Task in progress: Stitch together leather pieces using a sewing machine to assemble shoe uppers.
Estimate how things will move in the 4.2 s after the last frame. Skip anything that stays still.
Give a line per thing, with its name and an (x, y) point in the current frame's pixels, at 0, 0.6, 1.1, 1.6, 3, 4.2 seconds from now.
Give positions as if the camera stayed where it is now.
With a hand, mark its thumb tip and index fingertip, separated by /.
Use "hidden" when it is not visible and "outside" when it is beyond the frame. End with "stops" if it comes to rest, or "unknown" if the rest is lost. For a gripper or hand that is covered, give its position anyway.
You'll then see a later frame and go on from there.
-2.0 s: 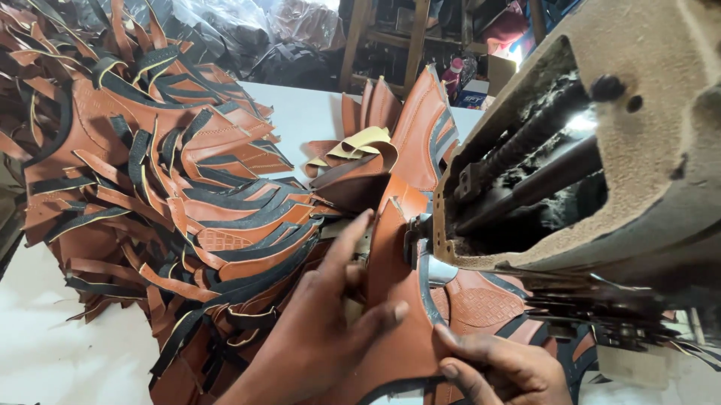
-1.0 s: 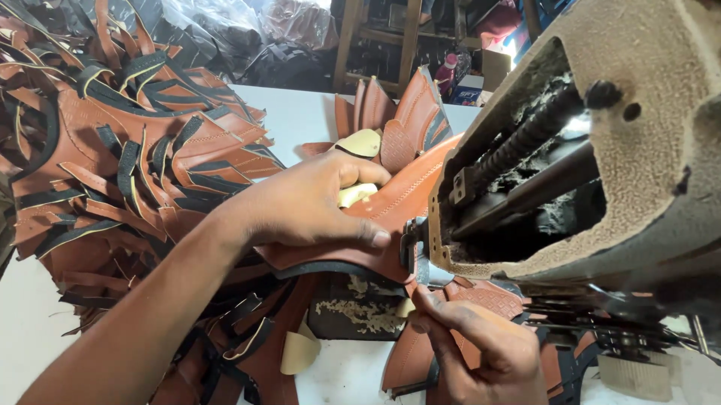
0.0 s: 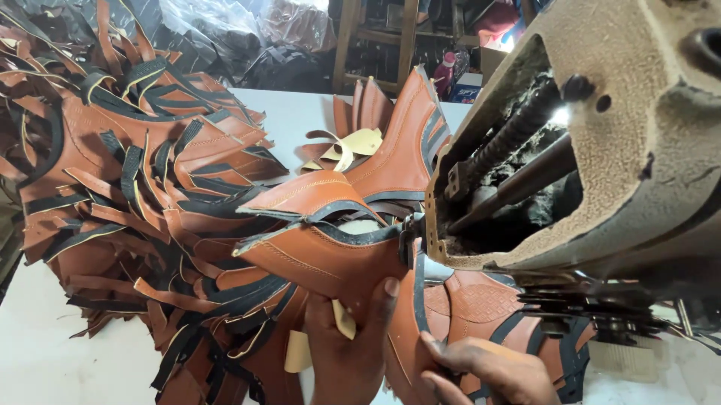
brown leather shoe upper with black trim: (366, 270) (379, 237) (393, 203) (406, 178) (406, 178) hidden
brown leather shoe upper with black trim: hidden hidden (488, 301) (414, 338) (391, 260) (364, 267)
left hand: (391, 289)/(364, 278) (410, 348)/(372, 304) (381, 296)/(368, 243) (375, 275)/(379, 225) (373, 268)/(381, 224) (364, 302)/(361, 270)
right hand: (432, 377)/(430, 345) (442, 335)/(438, 311) (446, 302)/(475, 277) (433, 352)/(438, 308) (424, 321)/(424, 293) (439, 321)/(417, 274)

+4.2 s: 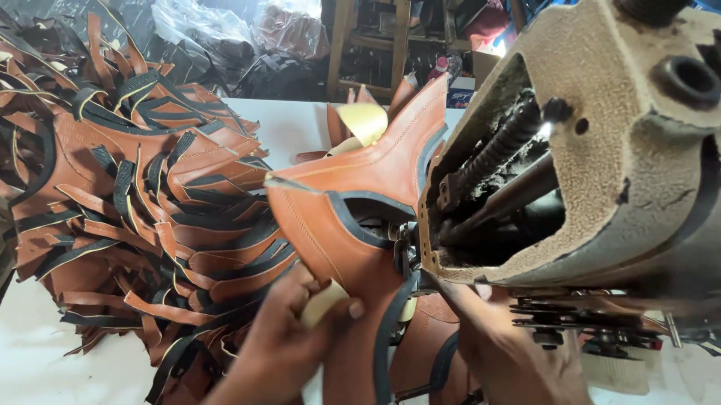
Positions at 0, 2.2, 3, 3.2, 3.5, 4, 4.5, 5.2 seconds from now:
brown leather shoe upper with black trim: (363, 276) (402, 194) (363, 167) stops
brown leather shoe upper with black trim: hidden (508, 330) (403, 345) (399, 320) (384, 293) (360, 237) (369, 213) (364, 280)
left hand: (364, 309)/(360, 277) (383, 286)/(361, 240) (388, 299)/(358, 223) (404, 335)/(389, 237) (386, 303)/(399, 238) (375, 245)/(398, 204) (373, 241)/(385, 220) (395, 298)/(376, 271)
right hand: (438, 327)/(416, 281) (471, 368)/(519, 331) (448, 371)/(443, 333) (455, 361)/(448, 325) (438, 343)/(434, 313) (423, 325)/(416, 288) (465, 303)/(424, 258) (447, 380)/(444, 349)

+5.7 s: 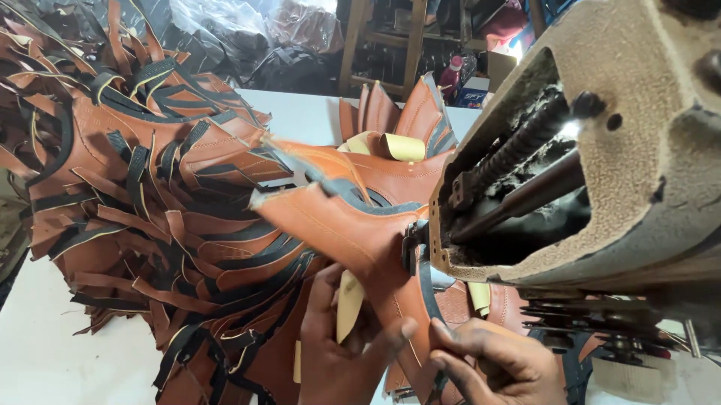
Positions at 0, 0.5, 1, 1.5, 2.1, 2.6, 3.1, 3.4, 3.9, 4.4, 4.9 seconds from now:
brown leather shoe upper with black trim: (377, 259) (387, 202) (408, 170) (395, 166) stops
brown leather shoe upper with black trim: hidden hidden (508, 344) (438, 363) (383, 360) (387, 332) (375, 290) (365, 246) (353, 227) (351, 271) (362, 268)
left hand: (405, 321)/(364, 261) (387, 322)/(359, 261) (389, 275)/(380, 217) (371, 303)/(355, 246) (371, 305)/(350, 244) (391, 361)/(372, 246) (365, 301)/(380, 229) (363, 256)/(387, 206) (358, 244)/(373, 216) (374, 304)/(368, 286) (389, 297)/(358, 250)
right hand: (439, 357)/(437, 335) (462, 288)/(461, 279) (483, 358)/(488, 341) (448, 386)/(457, 339) (419, 376)/(418, 340) (447, 380)/(438, 346) (417, 339)/(411, 315) (414, 331)/(404, 296) (445, 322)/(404, 270) (422, 335)/(415, 289) (421, 362)/(420, 341)

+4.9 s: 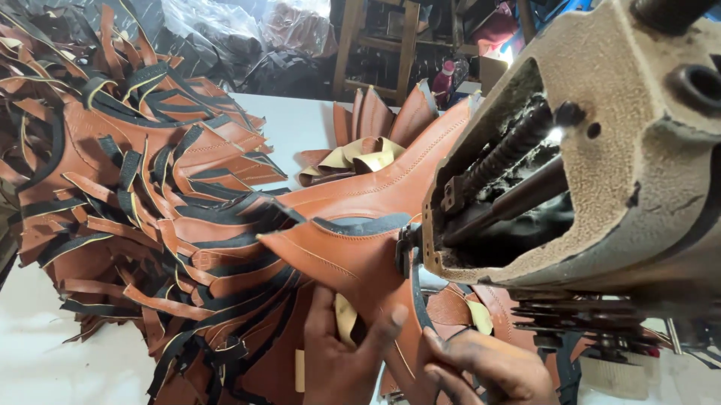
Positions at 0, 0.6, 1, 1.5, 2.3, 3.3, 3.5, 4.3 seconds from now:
brown leather shoe upper with black trim: (372, 276) (386, 239) (387, 230) (324, 179) stops
brown leather shoe upper with black trim: hidden hidden (504, 325) (405, 352) (386, 324) (354, 222) (345, 244) (371, 288)
left hand: (401, 305)/(367, 257) (394, 337)/(359, 277) (373, 293)/(367, 234) (370, 279)/(381, 246) (389, 338)/(388, 248) (367, 244)/(381, 214) (358, 268)/(368, 236) (396, 319)/(360, 272)
right hand: (431, 370)/(430, 348) (468, 298)/(472, 289) (494, 325)/(514, 314) (420, 336)/(425, 300) (439, 374)/(434, 350) (440, 317)/(413, 272) (466, 314)/(413, 268) (437, 391)/(439, 372)

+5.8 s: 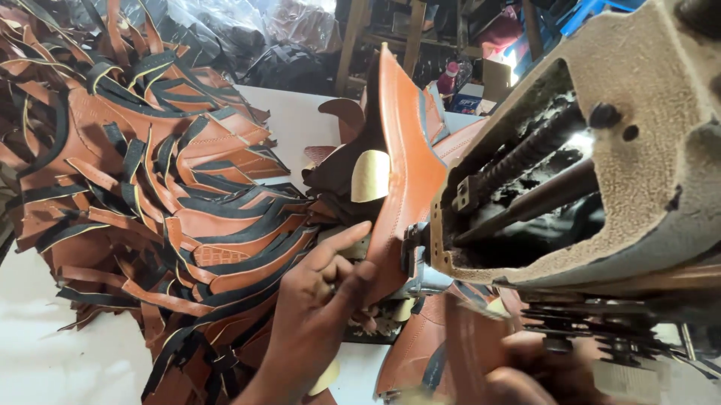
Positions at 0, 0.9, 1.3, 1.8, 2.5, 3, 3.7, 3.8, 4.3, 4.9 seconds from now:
brown leather shoe upper with black trim: (408, 189) (394, 203) stops
brown leather shoe upper with black trim: hidden (395, 334) (386, 296) (377, 242) (356, 245) (357, 296) (368, 291) (370, 280) (375, 290) (378, 269)
left hand: (372, 273)/(368, 229) (390, 309)/(369, 224) (384, 306)/(393, 247) (384, 254)/(395, 215) (364, 264)/(377, 225) (377, 326)/(360, 295) (408, 399)/(358, 326) outside/(358, 325) (370, 365)/(353, 293) (366, 320)/(361, 258)

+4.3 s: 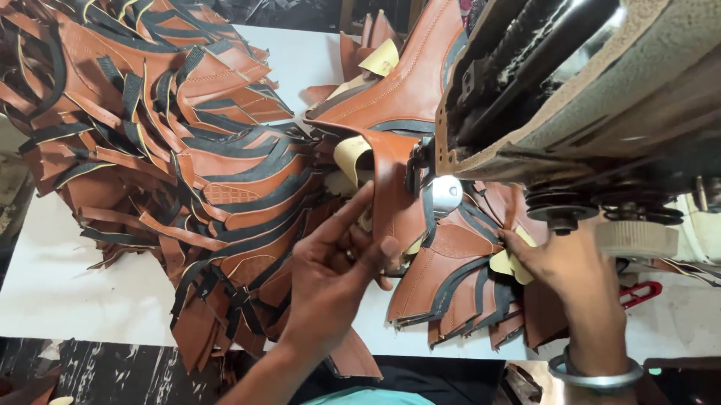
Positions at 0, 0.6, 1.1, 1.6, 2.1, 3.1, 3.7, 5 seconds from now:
brown leather shoe upper with black trim: (394, 180) (396, 159) (397, 158) (395, 135) stops
brown leather shoe upper with embossed patch: (541, 304) (541, 301) (543, 321) (418, 285) (399, 268) (394, 200) (379, 133) (377, 165)
left hand: (392, 245)/(372, 186) (387, 200)/(379, 152) (383, 219)/(375, 169) (395, 226)/(369, 162) (407, 236)/(394, 236) (388, 188)/(397, 136) (392, 120)/(407, 90) (402, 202)/(372, 165)
right hand: (502, 232)/(541, 186) (524, 252)/(560, 226) (554, 314)/(561, 265) (440, 268)/(437, 230) (436, 272)/(429, 236) (439, 247)/(431, 227) (432, 223)/(423, 181) (445, 263)/(438, 243)

